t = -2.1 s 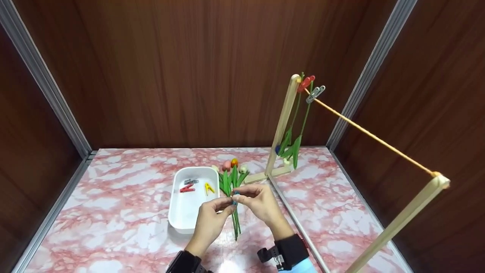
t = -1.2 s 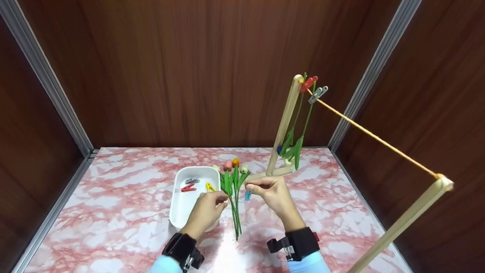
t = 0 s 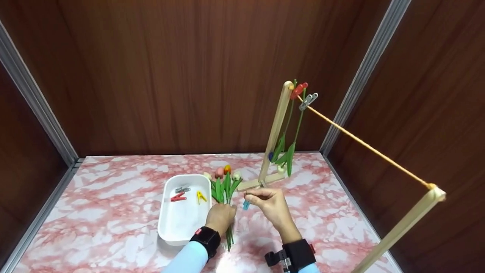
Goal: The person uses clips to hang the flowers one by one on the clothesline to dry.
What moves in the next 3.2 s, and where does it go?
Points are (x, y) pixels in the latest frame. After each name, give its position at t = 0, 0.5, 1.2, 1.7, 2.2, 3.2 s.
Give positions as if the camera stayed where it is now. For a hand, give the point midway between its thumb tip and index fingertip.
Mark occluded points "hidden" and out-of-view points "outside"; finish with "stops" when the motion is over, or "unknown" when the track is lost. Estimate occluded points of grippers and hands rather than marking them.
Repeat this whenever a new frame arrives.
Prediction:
blue clothespin: (246, 204) (245, 211) (247, 209) (251, 209) (251, 208) (310, 122)
orange tulip: (227, 193) (227, 195) (228, 181) (227, 176) (221, 190) (280, 165)
left hand: (233, 211) (235, 215) (233, 191) (229, 157) (227, 158) (292, 143)
right hand: (249, 191) (248, 199) (251, 198) (256, 197) (257, 197) (322, 109)

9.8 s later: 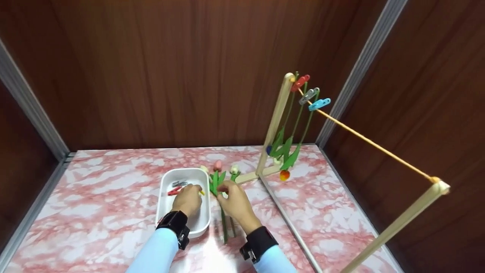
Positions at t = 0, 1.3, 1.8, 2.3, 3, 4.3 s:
yellow clothespin: (201, 193) (201, 218) (195, 212) (209, 192) (228, 199) (235, 206)
left hand: (204, 192) (202, 213) (196, 210) (215, 193) (231, 203) (239, 205)
right hand: (221, 188) (233, 196) (234, 198) (231, 189) (225, 196) (234, 196)

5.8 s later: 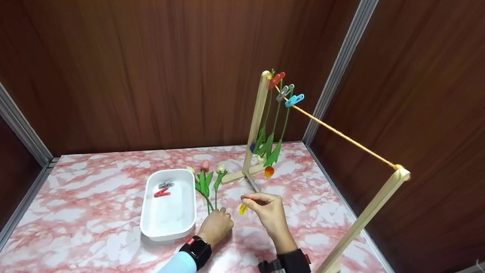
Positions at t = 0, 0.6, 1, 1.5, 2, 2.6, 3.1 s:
yellow clothespin: (242, 208) (243, 214) (243, 218) (244, 219) (247, 209) (254, 180) (268, 139)
cream white tulip: (205, 195) (205, 195) (203, 194) (205, 167) (222, 165) (219, 189) (244, 168)
left hand: (229, 221) (221, 208) (221, 206) (218, 169) (213, 148) (227, 152) (252, 139)
right hand: (247, 195) (247, 201) (247, 205) (248, 206) (253, 197) (262, 168) (279, 128)

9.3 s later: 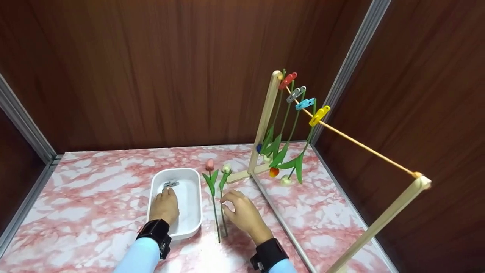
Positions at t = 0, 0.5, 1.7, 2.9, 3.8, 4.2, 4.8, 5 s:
red clothespin: hidden hidden (214, 203) (224, 206) (244, 198) (244, 203) (242, 206) (243, 207)
left hand: (176, 196) (179, 207) (219, 205) (223, 218) (225, 213) stops
right hand: (225, 201) (226, 208) (213, 199) (225, 193) (245, 186) (247, 190) (246, 194) (247, 194)

